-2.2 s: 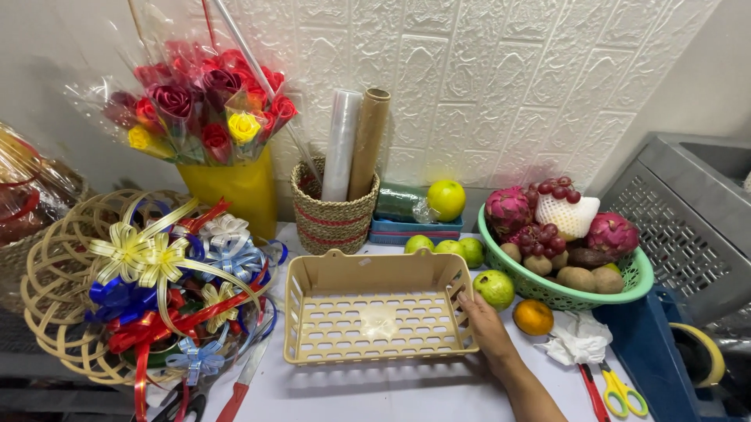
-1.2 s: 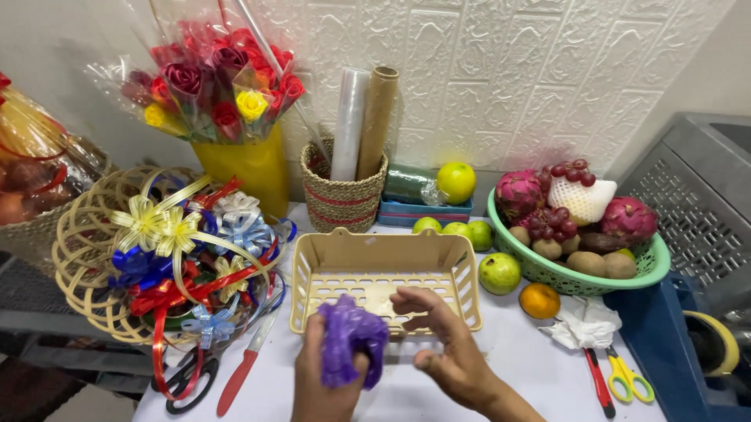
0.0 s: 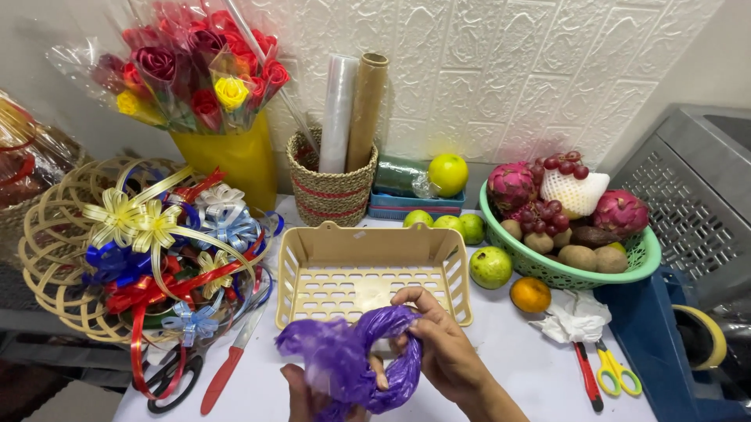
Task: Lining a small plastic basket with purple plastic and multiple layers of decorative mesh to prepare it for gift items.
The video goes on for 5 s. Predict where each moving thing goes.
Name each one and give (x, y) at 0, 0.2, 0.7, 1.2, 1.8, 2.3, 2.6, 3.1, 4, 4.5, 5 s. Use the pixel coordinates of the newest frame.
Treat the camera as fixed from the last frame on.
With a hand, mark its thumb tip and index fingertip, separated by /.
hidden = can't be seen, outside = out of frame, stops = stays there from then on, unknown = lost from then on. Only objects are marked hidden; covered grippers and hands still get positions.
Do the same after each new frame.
purple plastic bag: (358, 358) (380, 350) (411, 349) (420, 267) (420, 253) (402, 316) (429, 234) (378, 276) (379, 293) (372, 302) (375, 299)
left hand: (294, 371)/(347, 331) (372, 359)/(375, 346) (339, 323)/(352, 274) (434, 263)/(427, 253) (357, 247)/(352, 211) (390, 269)/(403, 256) (367, 264)/(357, 222) (370, 305)/(369, 277) (346, 272)/(339, 252) (351, 277)/(356, 266) (359, 272)/(351, 256)
right hand: (402, 329)/(396, 309) (415, 327)/(409, 305) (466, 331)/(433, 305) (430, 252)/(422, 241) (489, 221)/(504, 182) (408, 324)/(405, 292) (448, 235)/(460, 226) (404, 290)/(401, 280) (422, 277)/(416, 260) (407, 300)/(399, 286) (396, 291)/(410, 272)

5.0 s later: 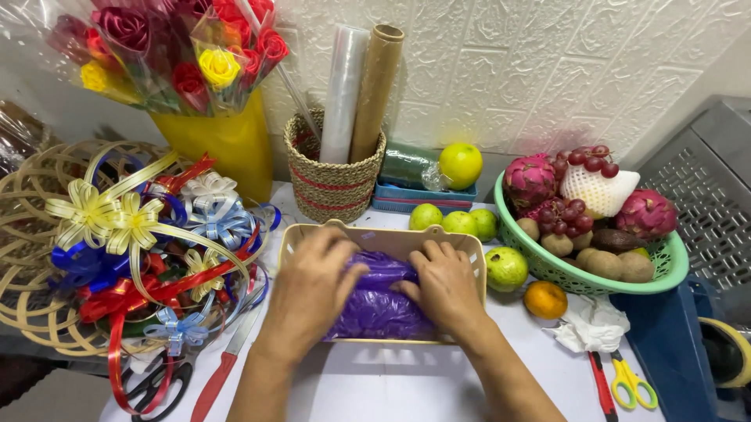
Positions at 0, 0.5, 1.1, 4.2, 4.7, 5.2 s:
orange and pink mesh bundle: hidden hidden hidden hidden (225, 362) (359, 399)
left hand: (362, 271)/(353, 252) (360, 312)/(363, 263) (351, 321)/(363, 271) unknown
right hand: (399, 288)/(416, 268) (404, 314)/(381, 284) (369, 330)/(363, 286) (481, 308)/(479, 285) (418, 401)/(418, 347) outside/(355, 363)

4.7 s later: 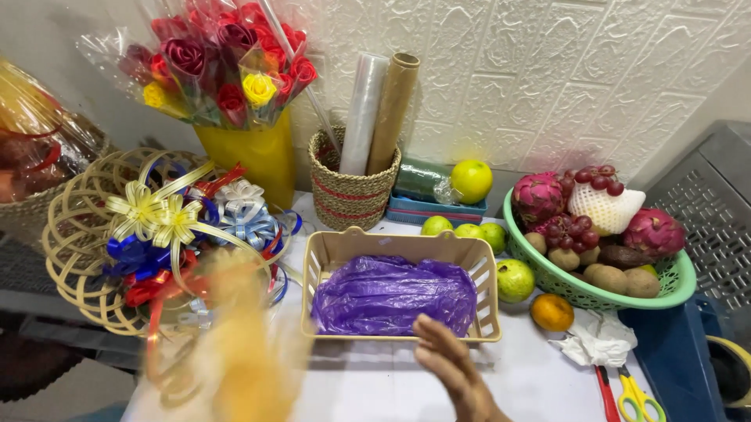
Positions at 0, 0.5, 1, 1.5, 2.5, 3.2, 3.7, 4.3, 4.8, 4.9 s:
orange and pink mesh bundle: (244, 352) (365, 394) (409, 321) (385, 315) (389, 315) (376, 322) (371, 316) (378, 317) stops
left hand: (391, 377)/(383, 373) (365, 416)/(370, 373) outside/(312, 366) (327, 314)/(321, 258) (369, 297)/(374, 283) (385, 277)/(370, 252) (354, 266)/(356, 270) (398, 292)/(385, 248) (374, 268)/(368, 274) (373, 264)/(369, 270)
right hand: (420, 396)/(422, 344) outside/(363, 358) (471, 247)/(512, 215) (447, 288)/(462, 247) (468, 297)/(453, 232) (400, 299)/(401, 278) (410, 274)/(403, 227) (416, 294)/(419, 293) (440, 351)/(411, 301) (430, 335)/(416, 312)

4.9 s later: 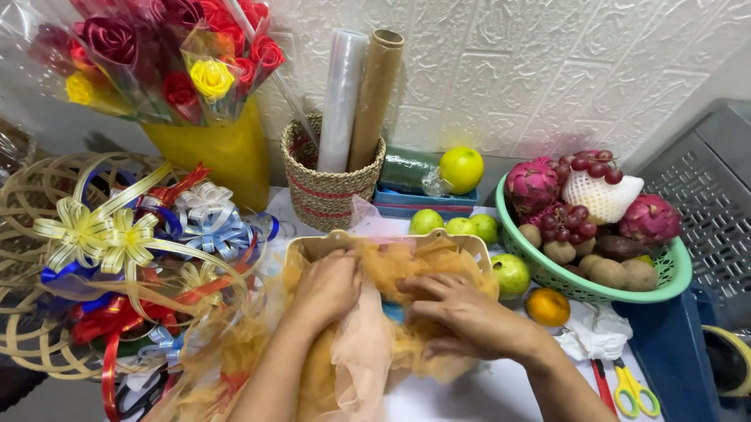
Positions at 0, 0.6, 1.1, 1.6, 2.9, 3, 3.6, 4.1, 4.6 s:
orange and pink mesh bundle: (366, 326) (357, 315) (357, 322) (356, 324) (341, 318) (338, 321) (334, 321) (366, 281) (365, 284)
left hand: (360, 264)/(356, 269) (411, 336)/(380, 261) (345, 295)/(353, 282) (352, 373)/(338, 299) outside/(252, 364) (257, 417)/(250, 375) (306, 392)/(305, 394) (329, 301)/(331, 254) (346, 305)/(310, 273)
right hand: (425, 341)/(409, 317) (396, 296)/(403, 295) (397, 303)/(393, 276) (379, 300)/(368, 274) (387, 297)/(376, 265) (385, 299)/(374, 269) (386, 301)/(377, 266) (386, 285)/(383, 275) (391, 289)/(380, 266)

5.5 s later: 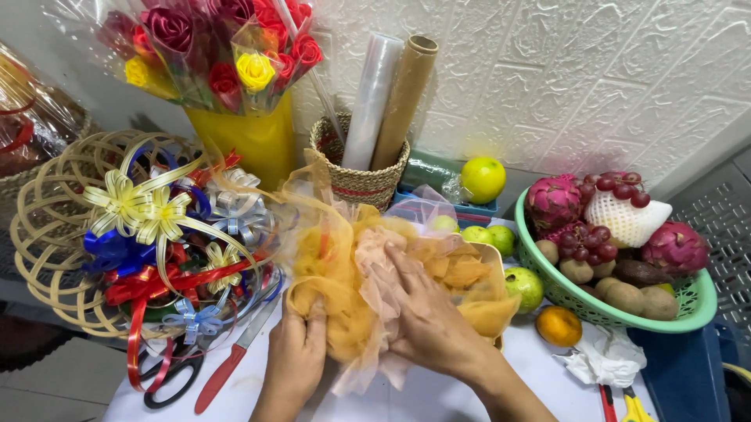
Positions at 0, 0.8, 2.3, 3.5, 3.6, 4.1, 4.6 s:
beige rectangular plastic basket: (401, 290) (401, 290) (401, 290) (401, 290) (410, 291) (417, 296) (420, 294)
orange and pink mesh bundle: (375, 285) (378, 279) (359, 287) (385, 280) (391, 283) (400, 291) (405, 287)
left hand: (317, 303)/(305, 285) (309, 254)/(310, 247) (270, 385)/(236, 338) (334, 296)/(323, 286) (325, 313)/(321, 292) (349, 309)/(345, 284) (366, 306)/(367, 292)
right hand: (376, 345)/(369, 267) (386, 319)/(367, 271) (388, 315)/(366, 267) (394, 327)/(371, 284) (397, 338)/(373, 288) (388, 338)/(374, 286) (398, 338)/(386, 265)

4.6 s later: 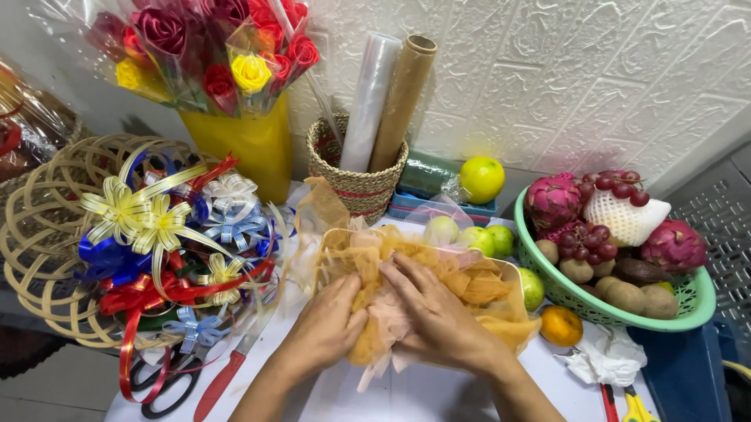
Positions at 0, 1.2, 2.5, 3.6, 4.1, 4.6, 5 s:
left hand: (362, 309)/(363, 294) (327, 330)/(323, 314) (318, 399)/(314, 383) (328, 313)/(341, 286) (331, 286)/(337, 286) (352, 324)/(340, 308) (349, 325)/(337, 318)
right hand: (395, 340)/(382, 267) (393, 324)/(395, 296) (383, 328)/(391, 300) (397, 312)/(386, 286) (374, 329)/(388, 291) (375, 311)/(389, 293) (381, 315)/(389, 295)

